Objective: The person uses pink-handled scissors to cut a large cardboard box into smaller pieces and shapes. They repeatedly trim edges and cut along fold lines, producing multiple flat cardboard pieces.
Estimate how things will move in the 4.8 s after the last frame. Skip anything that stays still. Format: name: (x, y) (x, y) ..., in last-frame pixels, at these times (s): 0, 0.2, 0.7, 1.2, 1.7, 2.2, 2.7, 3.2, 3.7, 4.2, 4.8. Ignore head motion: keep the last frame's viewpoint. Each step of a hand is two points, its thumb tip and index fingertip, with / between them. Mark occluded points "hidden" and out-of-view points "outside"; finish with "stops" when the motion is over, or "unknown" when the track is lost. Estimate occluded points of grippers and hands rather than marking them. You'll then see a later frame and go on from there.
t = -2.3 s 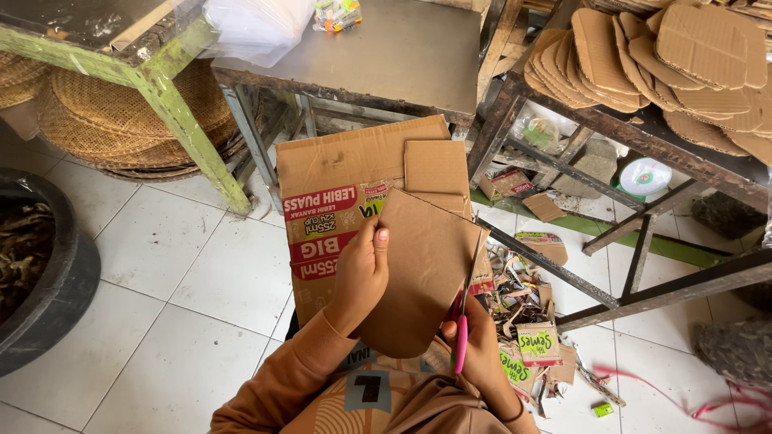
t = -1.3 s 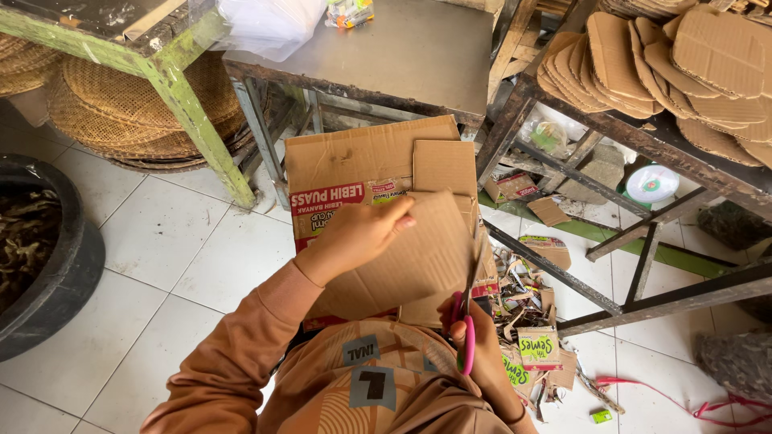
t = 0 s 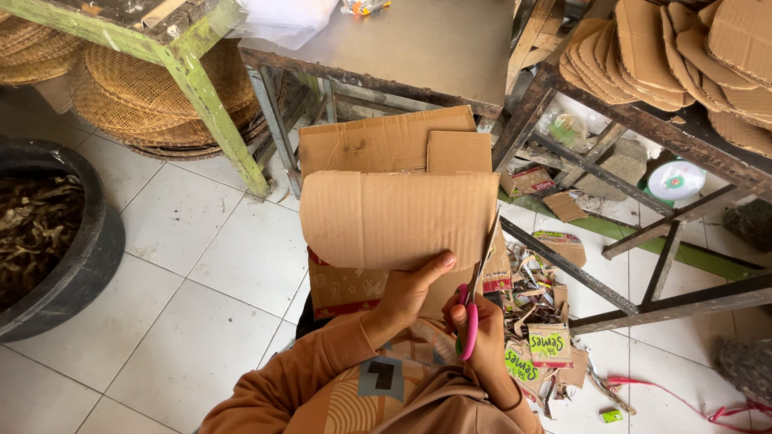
pink-handled scissors: (472, 295) (474, 294) (484, 292) (496, 297) (523, 295) (542, 307) (563, 317) (562, 301) (506, 288) (517, 285) (522, 291)
creased oval cardboard piece: (399, 221) (401, 220) (409, 221) (412, 203) (472, 178) (526, 200) (556, 219) (490, 187) (479, 238) (481, 247) (468, 253)
left hand: (449, 259)/(450, 260) (448, 263)/(450, 260) (449, 271)/(453, 271) (434, 278)/(436, 249) (453, 253)/(471, 209) (488, 193)/(483, 194) (514, 207)/(506, 208) (456, 190)/(458, 201) (437, 211)/(436, 215) (444, 221)/(437, 227) (445, 226)/(434, 230)
right hand: (457, 311)/(447, 308) (462, 311)/(448, 305) (473, 310)/(462, 305) (484, 319)/(474, 311) (503, 309)/(497, 312) (526, 329)/(511, 313) (545, 331)/(534, 326) (536, 315)/(524, 302) (476, 302)/(494, 297) (495, 292)/(498, 309) (513, 308)/(497, 304)

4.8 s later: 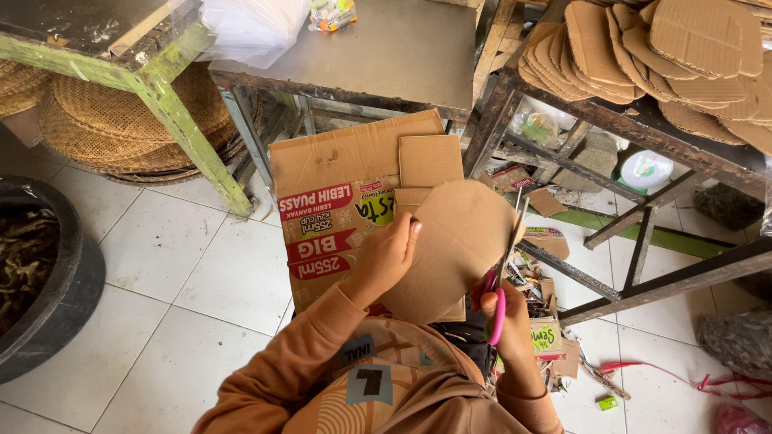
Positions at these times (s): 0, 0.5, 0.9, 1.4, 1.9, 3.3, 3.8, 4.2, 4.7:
pink-handled scissors: (498, 283) (498, 289) (505, 291) (547, 270) (542, 267) (453, 286) (460, 276) (471, 280) (482, 273)
creased oval cardboard piece: (444, 251) (420, 250) (424, 248) (431, 253) (444, 222) (394, 209) (391, 210) (405, 211) (411, 215)
left hand: (420, 227)/(409, 231) (412, 221)/(400, 220) (424, 219)/(408, 215) (443, 226)/(429, 219) (459, 276)/(458, 261) (420, 243)/(418, 247) (419, 243)/(423, 247) (429, 250)/(430, 253) (434, 256)/(439, 257)
right hand: (489, 300)/(477, 298) (485, 306)/(480, 295) (488, 315)/(491, 303) (504, 286)/(507, 278) (495, 269)/(499, 264) (428, 308)/(435, 284) (441, 291)/(445, 297) (459, 289)/(451, 300) (470, 287)/(461, 290)

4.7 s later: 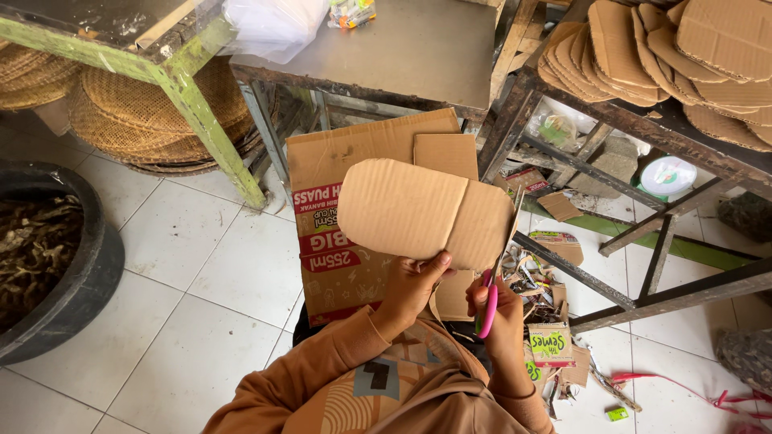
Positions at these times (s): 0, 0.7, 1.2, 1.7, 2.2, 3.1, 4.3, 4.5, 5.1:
pink-handled scissors: (495, 275) (526, 283) (523, 288) (513, 293) (519, 286) (557, 278) (444, 291) (487, 289) (467, 279)
creased oval cardboard piece: (425, 213) (435, 206) (448, 224) (434, 217) (440, 207) (486, 182) (705, 8) stops
rectangular cardboard piece: (454, 293) (454, 293) (454, 293) (454, 293) (454, 293) (454, 293) (446, 245) (434, 220) (421, 217)
left hand: (446, 255)/(451, 257) (436, 254)/(438, 250) (442, 264)/(445, 261) (433, 258)/(441, 258) (438, 252)/(442, 248) (460, 224)/(453, 209) (425, 252)/(411, 237) (413, 223)/(405, 225) (383, 191)/(380, 189)
right hand: (482, 288)/(473, 291) (507, 294)/(504, 279) (498, 300)/(501, 292) (486, 310)/(506, 292) (496, 303)/(512, 305) (529, 286)/(521, 280) (429, 313)/(421, 312) (477, 283)/(479, 281) (456, 314)/(447, 288)

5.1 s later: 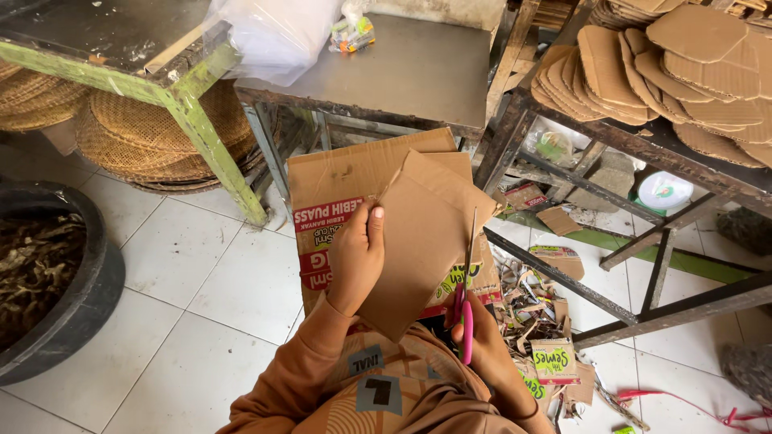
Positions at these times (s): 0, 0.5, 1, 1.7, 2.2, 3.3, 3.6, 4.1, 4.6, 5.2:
pink-handled scissors: (466, 295) (471, 297) (468, 305) (467, 309) (468, 311) (466, 322) (468, 313) (460, 306) (458, 305) (474, 286)
rectangular cardboard piece: (416, 241) (412, 244) (392, 248) (377, 252) (360, 260) (323, 229) (341, 275) (326, 278) (310, 277) (372, 237)
left hand: (381, 207)/(379, 205) (389, 206)/(388, 200) (397, 206)/(394, 194) (408, 206)/(405, 194) (415, 214)/(410, 202) (380, 178)/(375, 172) (404, 216)/(399, 216) (398, 217)/(387, 224) (404, 221)/(392, 217) (437, 280)/(432, 272)
right hand: (455, 330)/(445, 304) (460, 314)/(454, 317) (460, 328)/(454, 322) (457, 327)/(451, 330) (460, 342)/(449, 314) (502, 359)/(454, 345) (492, 342)/(451, 335) (459, 327)/(449, 338) (460, 324)/(446, 325) (464, 303)/(456, 312)

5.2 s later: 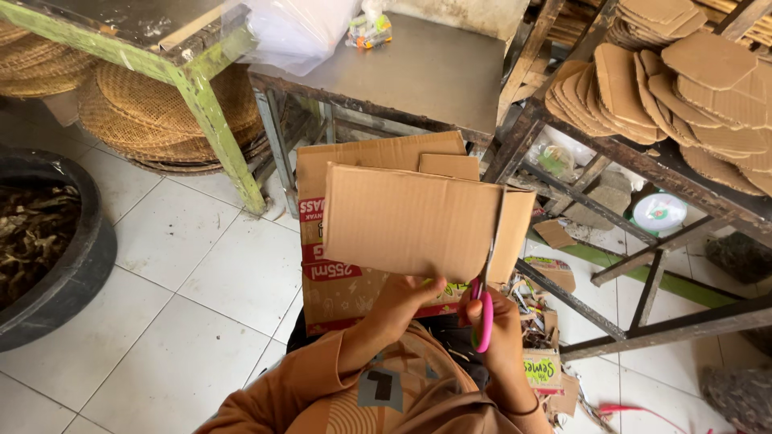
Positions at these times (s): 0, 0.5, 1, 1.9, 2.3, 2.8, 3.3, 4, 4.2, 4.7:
pink-handled scissors: (484, 286) (468, 301) (479, 313) (479, 287) (522, 293) (570, 312) (529, 307) (520, 312) (514, 319) (509, 321)
rectangular cardboard piece: (413, 223) (402, 206) (344, 178) (391, 229) (437, 203) (526, 174) (495, 245) (457, 239) (435, 243) (429, 246)
left hand: (449, 276)/(442, 269) (405, 235)/(413, 234) (372, 218)/(374, 219) (431, 276)/(430, 290) (457, 268)/(454, 271) (501, 213)/(495, 201) (439, 230)/(438, 235) (415, 222)/(413, 219) (411, 214)/(408, 208) (419, 211)/(415, 203)
right hand: (474, 302)/(463, 310) (475, 319)/(444, 308) (516, 345)/(459, 356) (479, 307)/(461, 306) (526, 326)/(498, 313) (553, 320)/(541, 332) (516, 309)/(514, 289) (510, 332)/(501, 323) (505, 338)/(498, 324) (497, 342)/(493, 329)

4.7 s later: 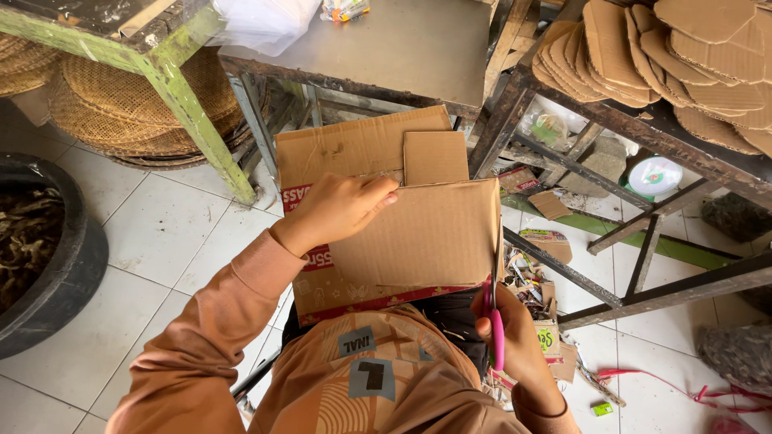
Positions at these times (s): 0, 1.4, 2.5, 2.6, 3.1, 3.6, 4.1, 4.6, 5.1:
pink-handled scissors: (493, 304) (483, 293) (502, 282) (503, 266) (451, 284) (452, 286) (466, 280) (471, 279) (481, 283)
rectangular cardboard piece: (407, 235) (426, 213) (414, 201) (414, 196) (387, 194) (405, 202) (415, 210) stops
left hand: (393, 200)/(389, 192) (459, 265)/(462, 269) (435, 266)/(434, 256) (424, 250)/(429, 244) (419, 235)/(421, 235) (438, 243)/(446, 250) (454, 250)/(457, 270) (449, 252)/(456, 267) (444, 258)/(452, 256)
right hand: (481, 327)/(479, 313) (476, 309)/(456, 295) (489, 296)/(484, 291) (486, 280)/(483, 289) (426, 301)/(438, 272) (432, 302)/(434, 279) (445, 289)/(443, 273) (462, 292)/(448, 289) (475, 298)/(462, 292)

